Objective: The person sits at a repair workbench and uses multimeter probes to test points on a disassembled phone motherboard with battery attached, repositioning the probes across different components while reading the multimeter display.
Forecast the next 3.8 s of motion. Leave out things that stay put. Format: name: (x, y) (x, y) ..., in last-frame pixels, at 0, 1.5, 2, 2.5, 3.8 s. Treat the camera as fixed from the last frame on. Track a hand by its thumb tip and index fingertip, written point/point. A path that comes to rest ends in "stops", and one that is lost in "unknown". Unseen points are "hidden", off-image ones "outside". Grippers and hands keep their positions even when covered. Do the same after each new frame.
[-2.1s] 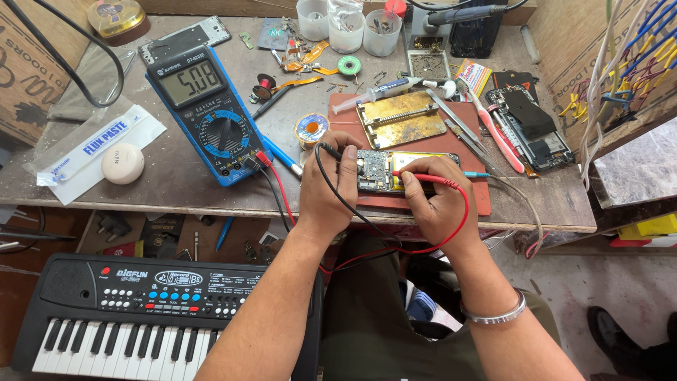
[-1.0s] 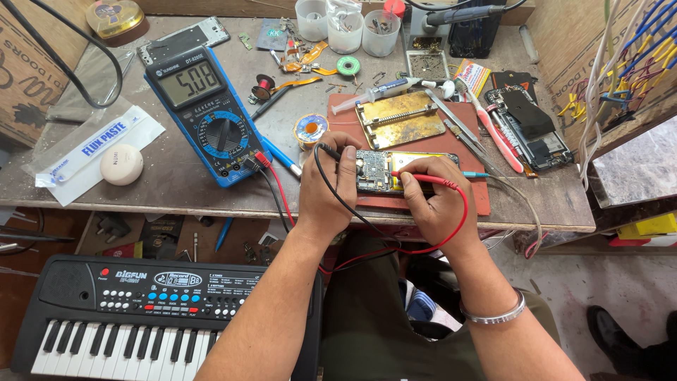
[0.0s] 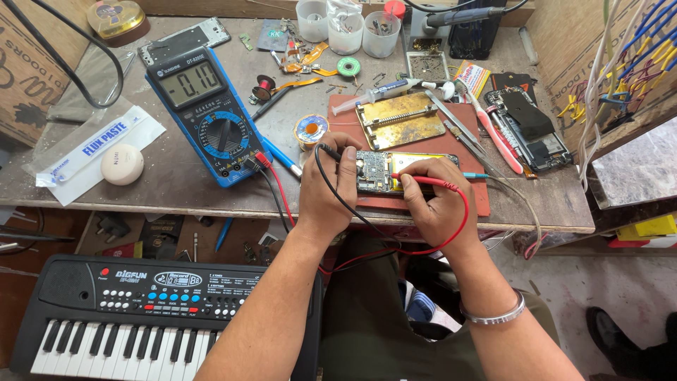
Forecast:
black multimeter probe: (332, 152) (333, 153) (333, 153) (333, 153) (336, 184)
left hand: (349, 147)/(353, 147) (349, 147)/(354, 148) (350, 147)/(353, 147) (350, 148)/(353, 148) (347, 172)/(349, 170)

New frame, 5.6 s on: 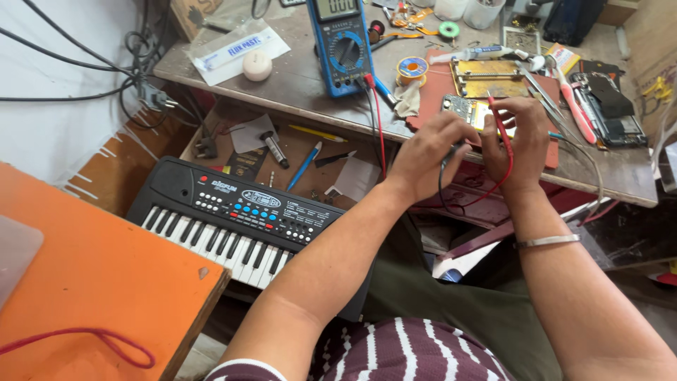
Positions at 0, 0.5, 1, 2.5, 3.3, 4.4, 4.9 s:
black multimeter probe: (451, 155) (455, 160) (448, 157) (429, 153) (406, 118) (420, 112) (424, 119)
red multimeter probe: (499, 123) (496, 131) (492, 132) (487, 141) (515, 131) (534, 179) (531, 179)
left hand: (465, 145)/(472, 137) (465, 157)/(478, 144) (459, 156)/(471, 141) (442, 146)/(446, 131) (419, 117)/(405, 94) (421, 116)/(415, 114) (427, 123)/(427, 120)
right hand: (489, 112)/(498, 106) (482, 117)/(494, 108) (478, 120)/(487, 117) (479, 134)/(486, 124) (499, 121)/(504, 106) (501, 178)/(524, 168) (497, 177)/(522, 167)

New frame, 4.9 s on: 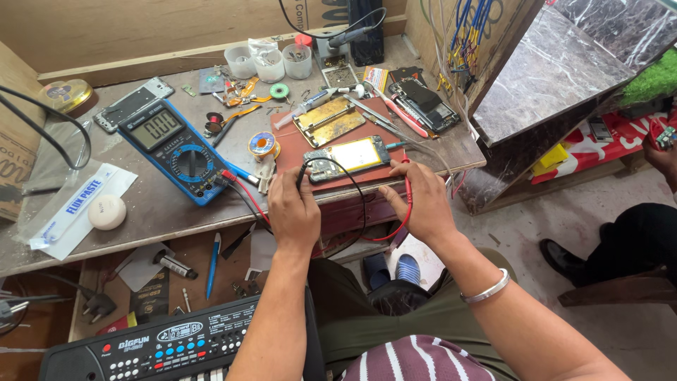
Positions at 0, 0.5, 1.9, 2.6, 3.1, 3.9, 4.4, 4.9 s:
black multimeter probe: (301, 174) (305, 178) (299, 181) (305, 176) (307, 174) (319, 172) stops
red multimeter probe: (407, 180) (420, 172) (411, 149) (410, 142) (419, 141) (408, 141) (381, 164) (381, 167)
left hand: (305, 176)/(305, 173) (309, 179)/(313, 178) (310, 170)/(309, 176) (322, 165)/(319, 174) (324, 164)/(322, 174) (337, 165)/(330, 173) stops
right hand: (383, 190)/(397, 173) (396, 177)/(405, 161) (398, 133)/(394, 126) (393, 136)/(395, 130) (403, 131)/(401, 128) (391, 129)/(392, 123) (366, 159)/(364, 154) (365, 167)/(363, 165)

